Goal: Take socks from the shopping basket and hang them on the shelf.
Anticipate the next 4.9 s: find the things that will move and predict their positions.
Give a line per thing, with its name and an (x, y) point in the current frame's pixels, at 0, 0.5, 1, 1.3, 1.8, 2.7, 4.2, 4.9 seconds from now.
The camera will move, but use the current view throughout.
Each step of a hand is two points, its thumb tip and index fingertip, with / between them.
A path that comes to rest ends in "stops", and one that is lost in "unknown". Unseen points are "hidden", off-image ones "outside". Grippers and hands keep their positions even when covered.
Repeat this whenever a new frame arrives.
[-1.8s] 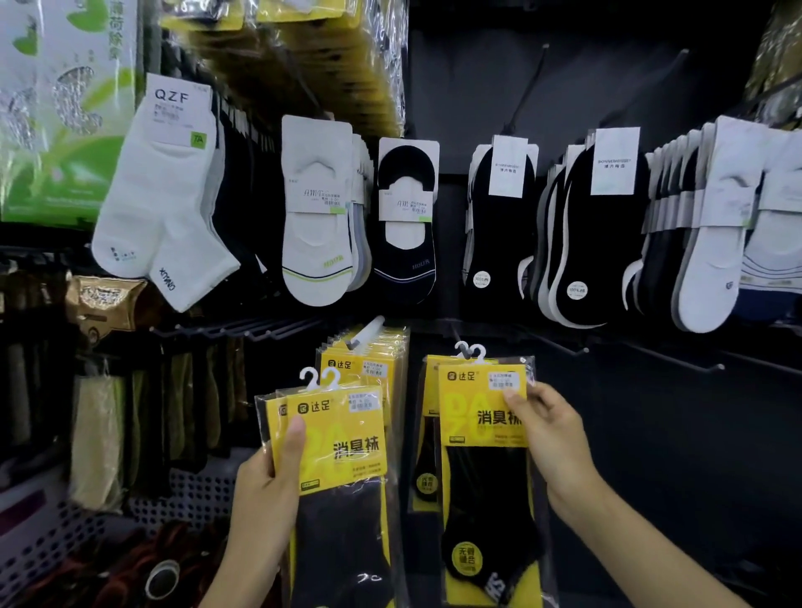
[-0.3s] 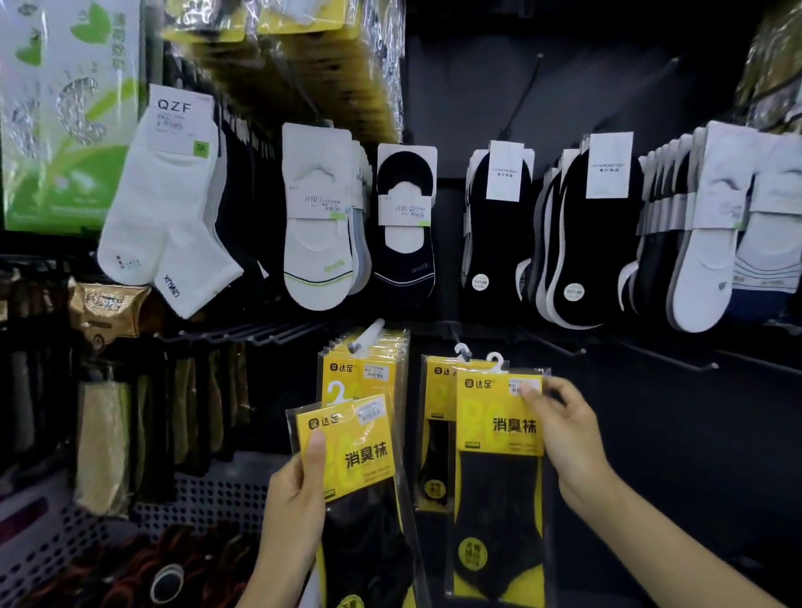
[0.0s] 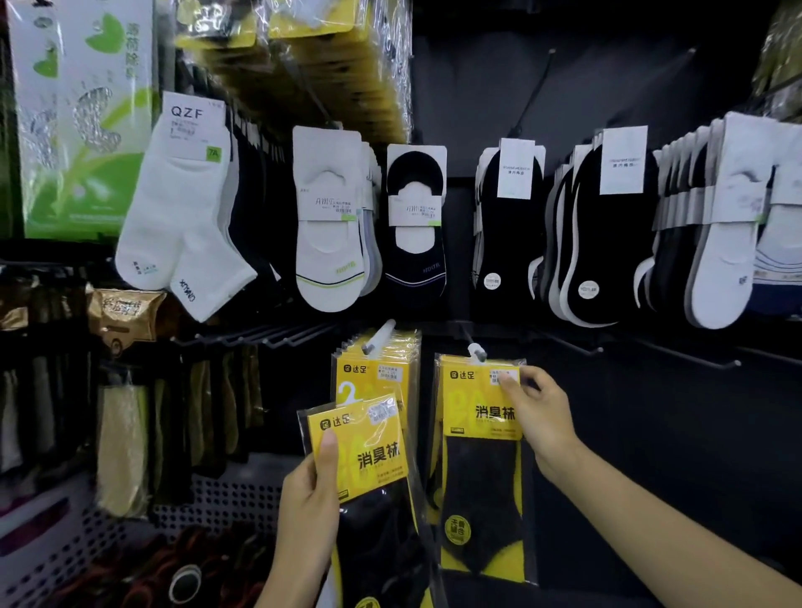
yellow pack of charcoal socks: (484, 469) (482, 414) (482, 414) hidden hidden hidden hidden hidden
yellow pack of black socks with white logo: (373, 508) (415, 533) (502, 498) (486, 476) (472, 471) (472, 471) (472, 471) hidden
yellow pack of plain white socks: hidden hidden hidden hidden hidden outside outside (480, 470)
yellow pack of black socks with red logo: hidden hidden hidden hidden hidden hidden (473, 600) (352, 507)
left hand: (331, 433)/(358, 452) (379, 447)/(412, 456) (457, 488)/(458, 459) (453, 487)/(444, 453) outside outside (508, 593)/(505, 576) (328, 436)/(348, 445)
right hand: (501, 371)/(501, 368) (451, 444)/(445, 440) (527, 405)/(517, 404) (499, 388)/(493, 397) outside outside (578, 544)/(559, 516) (492, 377)/(489, 375)

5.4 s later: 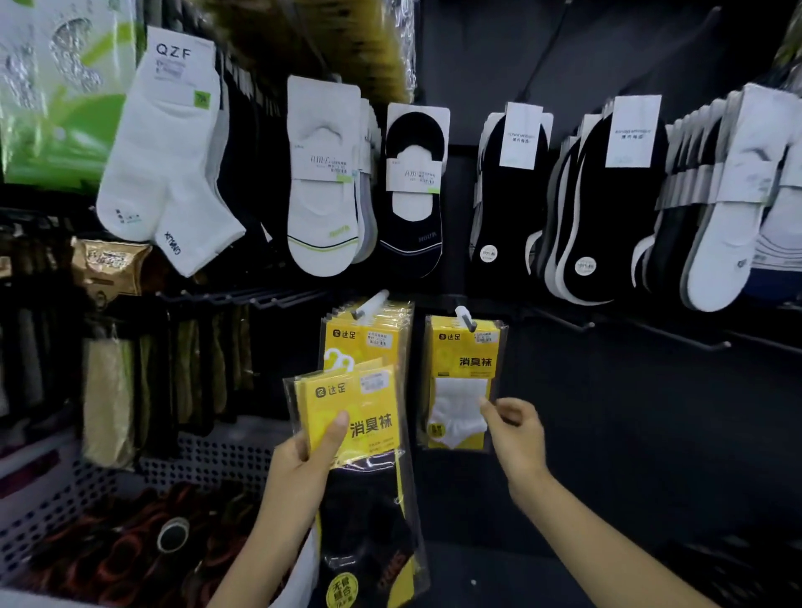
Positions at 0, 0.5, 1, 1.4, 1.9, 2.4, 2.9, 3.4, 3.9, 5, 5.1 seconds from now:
yellow pack of black socks with red logo: (358, 486) (419, 511) (481, 440) (462, 392) (462, 392) hidden hidden hidden hidden hidden hidden
yellow pack of charcoal socks: hidden (359, 450) (349, 475) (360, 482) (414, 497) (474, 441) (452, 433) stops
yellow pack of grey socks: hidden hidden hidden hidden hidden hidden hidden outside outside (459, 560) (463, 548)
left hand: (346, 417)/(358, 426) (375, 431)/(387, 459) (320, 410)/(346, 419) (333, 416)/(360, 423) (392, 435)/(408, 428) (429, 456)/(429, 429) outside/(427, 584) outside outside (449, 532)/(445, 500) (447, 504)/(443, 474)
right hand: (480, 399)/(490, 402) (456, 422)/(446, 419) (491, 346)/(484, 346) (495, 381)/(513, 383) (433, 431)/(422, 427) (491, 372)/(483, 379) (506, 536)/(515, 538) outside outside outside/(543, 599) (565, 586)/(560, 536)

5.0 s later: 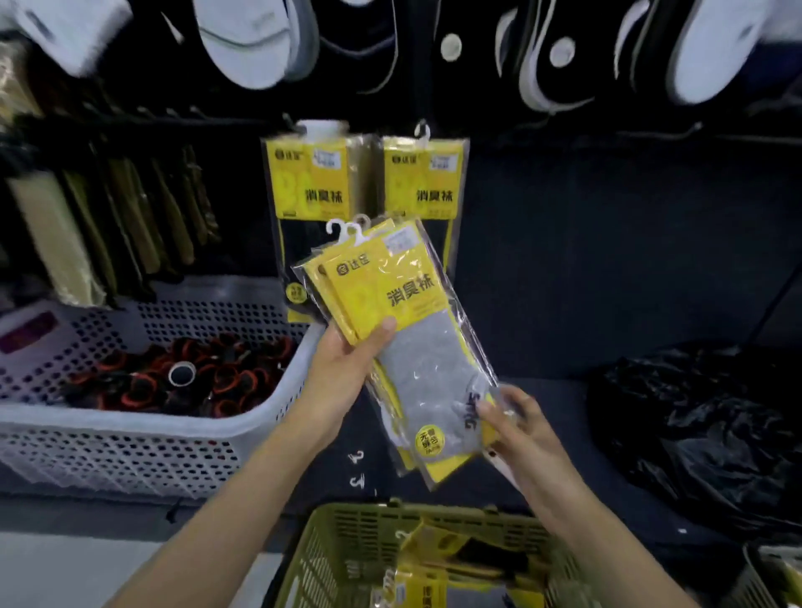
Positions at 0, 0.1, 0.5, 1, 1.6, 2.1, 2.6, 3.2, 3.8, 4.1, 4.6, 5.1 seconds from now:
yellow pack of grey socks: (407, 349) (406, 333) (422, 321) (436, 261) (418, 224) (418, 224) hidden hidden hidden hidden hidden hidden
yellow pack of white socks with green logo: hidden hidden (320, 245) (255, 211) (258, 219) (338, 233) (377, 201) (353, 167) (353, 167) hidden hidden hidden
yellow pack of plain white socks: hidden hidden hidden hidden hidden (342, 287) (322, 293) (355, 306) (445, 277) (434, 266) (419, 247) (419, 247)
left hand: (392, 321)/(393, 301) (388, 296)/(388, 277) (375, 250)/(386, 245) (242, 189)/(271, 204) (287, 214)/(311, 223) (312, 223)/(339, 234) (267, 212)/(294, 221) (314, 227)/(337, 232) (394, 265)/(383, 240) (394, 274)/(383, 248) (401, 384)/(385, 367) (399, 607)/outside
right hand: (482, 405)/(485, 379) (495, 357)/(501, 328) (440, 243)/(439, 231) (446, 182)/(439, 181) (433, 221)/(434, 233) (420, 219)/(415, 209) (438, 172)/(433, 168) (425, 234)/(419, 245) (454, 194)/(455, 191) (436, 189)/(437, 191) (465, 329)/(470, 335) outside

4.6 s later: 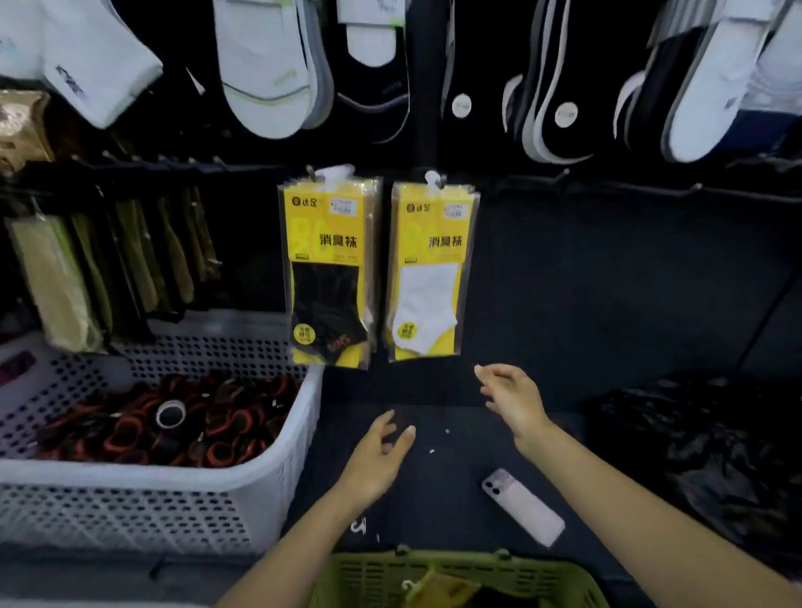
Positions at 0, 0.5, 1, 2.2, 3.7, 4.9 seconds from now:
yellow pack of grey socks: hidden outside outside (442, 404) (432, 270) (395, 267)
yellow pack of charcoal socks: hidden hidden hidden hidden (327, 297) (447, 285)
yellow pack of plain black socks: hidden hidden hidden hidden (259, 267) (321, 313)
left hand: (412, 425)/(393, 405) outside outside (439, 410)/(438, 393) (293, 259)/(289, 307) (293, 253)/(264, 310)
right hand: (476, 367)/(480, 372) outside outside (514, 437)/(497, 424) (452, 221)/(461, 231) (458, 214)/(450, 207)

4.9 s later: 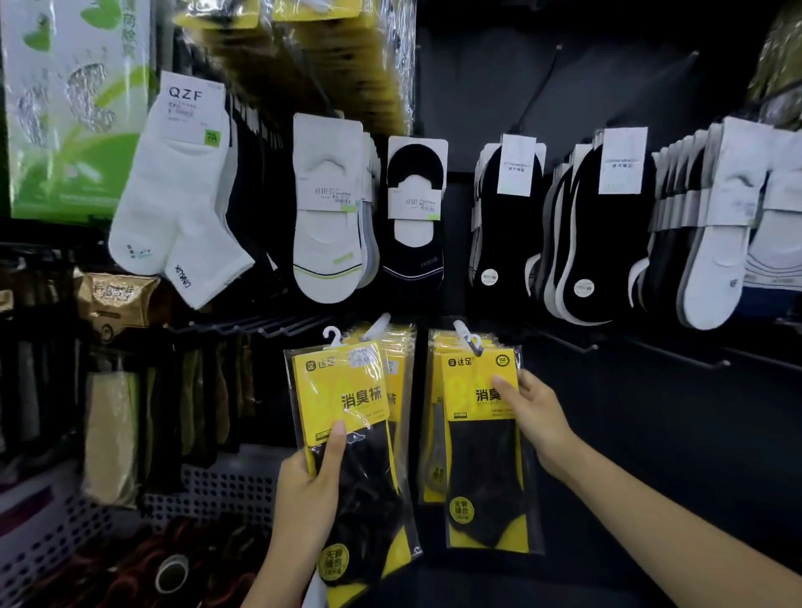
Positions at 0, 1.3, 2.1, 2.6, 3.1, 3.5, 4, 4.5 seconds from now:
yellow pack of plain black socks: (356, 470) (487, 464) (446, 467) stops
yellow pack of white socks with green logo: outside outside outside outside outside outside outside (501, 528)
left hand: (343, 424)/(310, 485) (459, 488)/(439, 444) outside outside outside outside (415, 574)/(442, 585) (471, 511)/(458, 483)
right hand: (493, 377)/(486, 370) (495, 395)/(490, 390) outside outside outside outside outside (586, 565)/(579, 515)

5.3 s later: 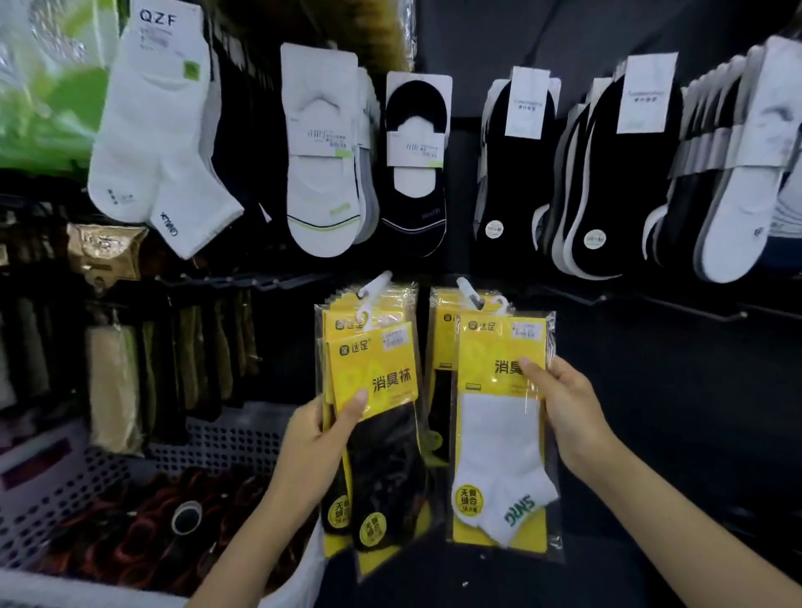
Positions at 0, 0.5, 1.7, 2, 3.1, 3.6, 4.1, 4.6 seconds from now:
yellow pack of white socks with green logo: (504, 432) (468, 384) hidden hidden hidden hidden hidden hidden
yellow pack of black socks with red logo: (382, 445) (380, 446) (471, 400) (468, 386) hidden hidden hidden hidden
yellow pack of black socks with red logo: (333, 439) (330, 421) (364, 416) (389, 427) (467, 393) (454, 443) stops
left hand: (365, 393)/(381, 389) (367, 392)/(383, 395) (342, 360)/(316, 412) (373, 374)/(347, 424) (445, 434)/(426, 404) outside outside outside
right hand: (519, 359)/(510, 357) (487, 347)/(502, 350) (486, 333)/(485, 342) (502, 367)/(511, 371) (498, 388)/(502, 396) outside outside outside

